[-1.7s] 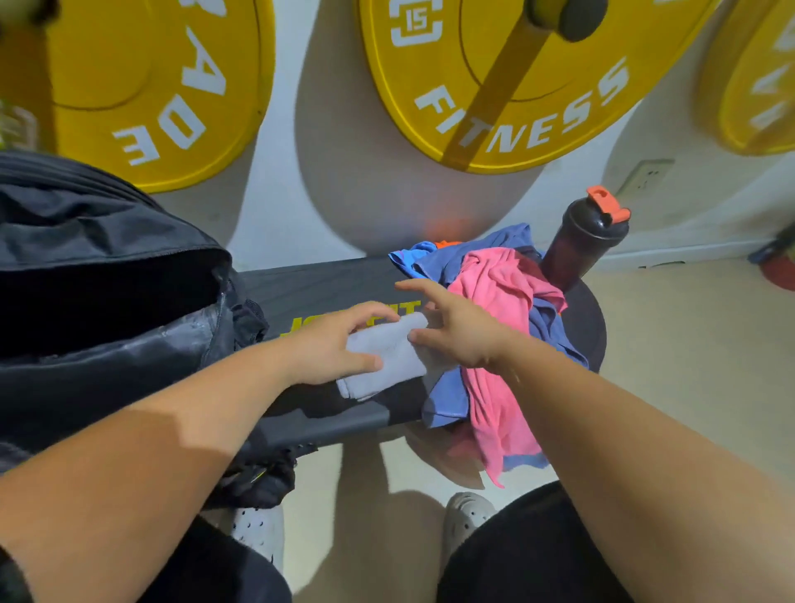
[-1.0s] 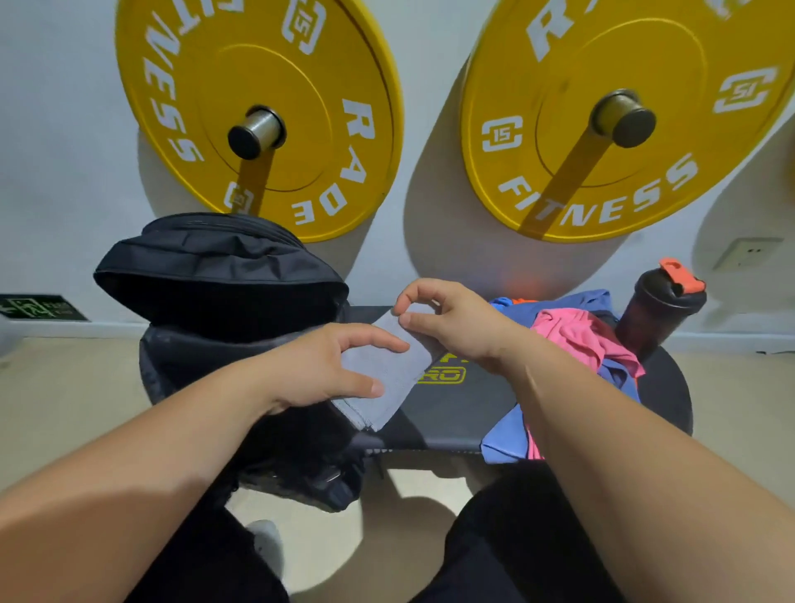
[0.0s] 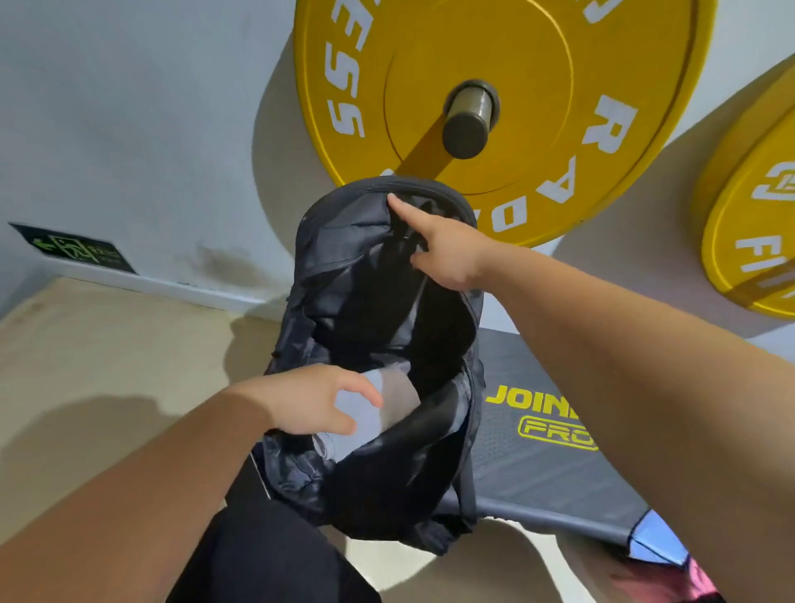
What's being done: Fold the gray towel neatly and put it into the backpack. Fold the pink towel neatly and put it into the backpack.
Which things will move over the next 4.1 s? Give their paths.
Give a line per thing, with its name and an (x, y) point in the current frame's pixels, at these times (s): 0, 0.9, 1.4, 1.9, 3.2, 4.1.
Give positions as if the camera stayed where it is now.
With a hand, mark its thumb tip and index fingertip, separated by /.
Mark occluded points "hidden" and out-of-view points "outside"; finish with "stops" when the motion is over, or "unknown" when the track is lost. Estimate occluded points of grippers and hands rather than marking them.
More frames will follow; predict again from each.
gray towel: (370, 408) (339, 374) (329, 377) (324, 374) hidden (309, 346)
pink towel: (698, 579) (698, 579) (698, 579) (698, 579) (757, 514) (786, 521)
black backpack: (379, 367) (372, 365) (372, 365) (365, 371) (349, 336) (349, 336)
left hand: (353, 428)/(385, 407) (336, 389)/(359, 361) (331, 391)/(342, 358) (344, 379)/(350, 349) (717, 499)/(690, 467) (714, 447)/(754, 441)
right hand: (419, 254)/(391, 192) (430, 258)/(398, 197) (443, 281)/(404, 218) (461, 297)/(415, 242) (769, 502)/(754, 486) (793, 453)/outside

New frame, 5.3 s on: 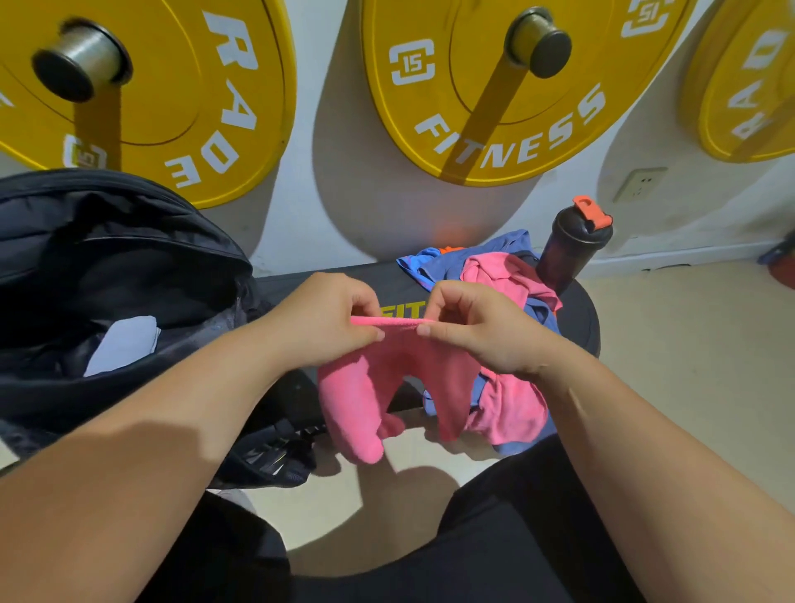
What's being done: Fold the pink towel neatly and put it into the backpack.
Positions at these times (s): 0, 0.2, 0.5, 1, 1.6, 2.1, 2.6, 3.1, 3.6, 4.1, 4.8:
pink towel: (385, 367) (372, 376) (377, 389) (367, 381) (443, 387) (453, 373) (443, 320) (439, 305) (431, 308) (428, 305) (430, 299)
left hand: (379, 334)/(379, 330) (381, 334)/(375, 334) (408, 310)/(399, 316) (395, 308)/(388, 301) (384, 373)/(361, 370) (397, 308)/(395, 310) (401, 274)/(397, 274) (403, 282)/(399, 262) (357, 365)/(332, 347) (338, 385)/(332, 385) (330, 352)/(341, 346)
right hand: (417, 330)/(432, 331) (414, 334)/(417, 342) (402, 326)/(387, 325) (406, 325)/(414, 323) (513, 310)/(534, 317) (546, 298)/(550, 298) (514, 264)/(508, 265) (464, 277)/(476, 261) (464, 325)/(468, 297) (400, 365)/(404, 332) (402, 346)/(405, 325)

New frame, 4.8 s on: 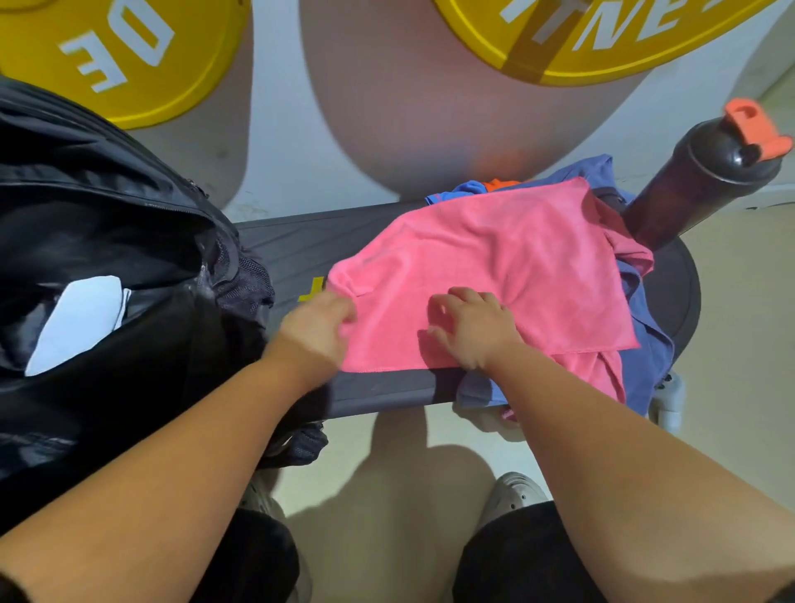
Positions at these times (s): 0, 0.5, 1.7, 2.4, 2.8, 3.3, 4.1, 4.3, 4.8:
pink towel: (478, 276) (475, 275) (498, 278) (474, 285) (416, 273) (463, 278) (482, 289) (476, 289) (478, 282)
left hand: (336, 334)/(351, 324) (323, 358)/(312, 326) (364, 363)/(363, 363) (367, 378)/(337, 352) (288, 341)/(273, 358) (407, 333)/(373, 345) (440, 369)/(425, 377) (438, 346)/(435, 352) (477, 359)/(473, 361)
right hand: (431, 325)/(435, 293) (387, 345)/(344, 307) (390, 315)/(418, 305) (409, 227)/(403, 239) (308, 168)/(303, 177) (423, 202)/(414, 195) (460, 246)/(449, 248) (467, 224)/(445, 216) (474, 228)/(471, 227)

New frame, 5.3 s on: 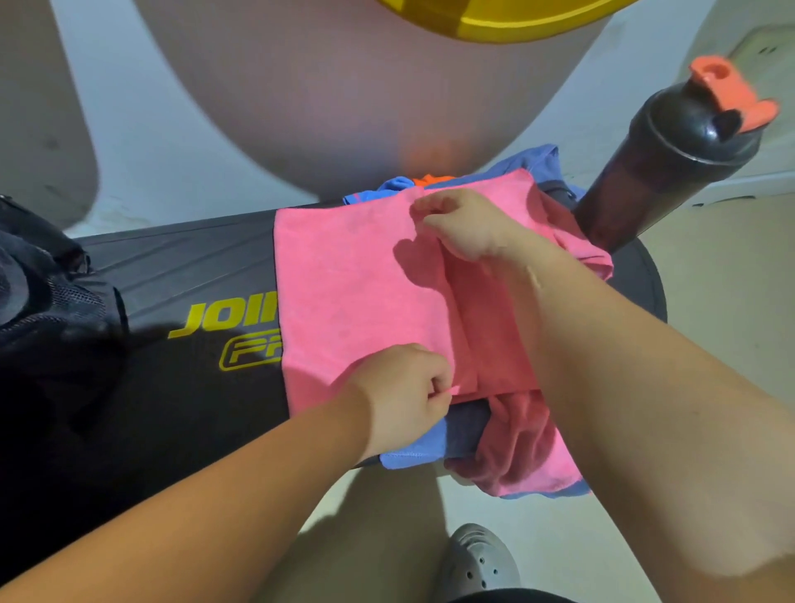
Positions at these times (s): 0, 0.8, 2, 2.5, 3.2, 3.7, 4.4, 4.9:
pink towel: (404, 298) (428, 295) (303, 331) (303, 339) (320, 331) (353, 330) (355, 337) (356, 345)
left hand: (441, 393)/(435, 401) (307, 382)/(259, 408) (304, 408)/(280, 402) (353, 419)/(350, 416) (399, 395)/(401, 401) (468, 404)/(467, 408) (259, 271)/(232, 237) (249, 266)/(238, 264)
right hand: (422, 229)/(419, 234) (275, 300)/(280, 279) (295, 265)/(304, 250) (308, 296)/(315, 280) (366, 245)/(366, 249) (422, 256)/(425, 260) (397, 245)/(413, 228) (406, 206)/(402, 207)

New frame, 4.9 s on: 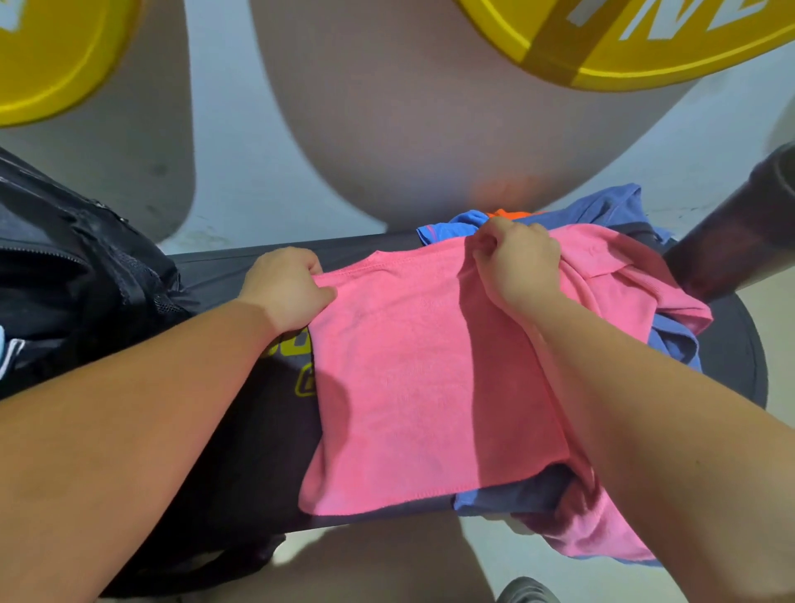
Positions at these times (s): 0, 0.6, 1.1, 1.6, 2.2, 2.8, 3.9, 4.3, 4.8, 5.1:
pink towel: (425, 379) (429, 405) outside outside outside outside (402, 343) (403, 382) (401, 394) (403, 391)
left hand: (326, 293)/(317, 290) (249, 364)/(203, 356) outside outside outside outside (296, 247)/(292, 244) (281, 333)/(285, 342) (276, 422)/(285, 436) (285, 454)/(276, 478)
right hand: (485, 242)/(478, 242) (615, 263)/(612, 261) outside outside outside (737, 575)/(740, 601) (513, 230)/(511, 231) (535, 344)/(524, 359) (506, 416)/(543, 437) (525, 432)/(551, 448)

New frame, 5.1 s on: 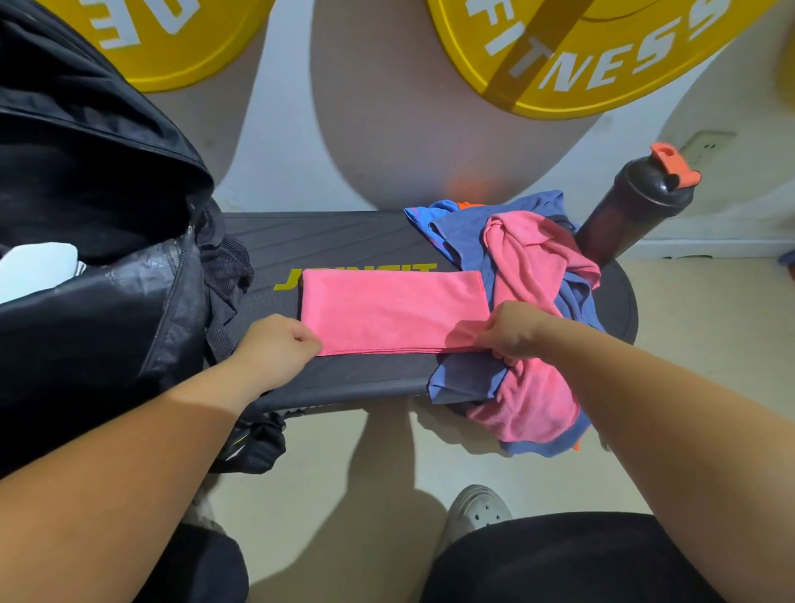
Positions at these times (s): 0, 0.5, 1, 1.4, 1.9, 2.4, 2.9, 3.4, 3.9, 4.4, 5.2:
pink towel: (395, 311) (389, 311) (389, 311) (389, 311) (389, 312) (393, 309) (447, 310) (453, 309) (450, 308) (444, 310) (434, 313)
left hand: (310, 347)/(304, 362) (354, 301)/(344, 267) (355, 312)/(340, 274) (343, 308)/(326, 272) (343, 316)/(321, 269) (331, 308)/(325, 258) (432, 296)/(428, 243) (472, 298)/(465, 262) (446, 321)/(431, 274) (442, 318)/(427, 278) (405, 316)/(388, 308)
right hand: (478, 337)/(495, 351) (392, 300)/(393, 268) (402, 304)/(420, 267) (367, 302)/(386, 264) (370, 309)/(398, 273) (371, 306)/(394, 274) (473, 261)/(466, 291) (503, 249)/(474, 279) (467, 289)/(473, 301) (464, 313)/(451, 279) (443, 303)/(430, 294)

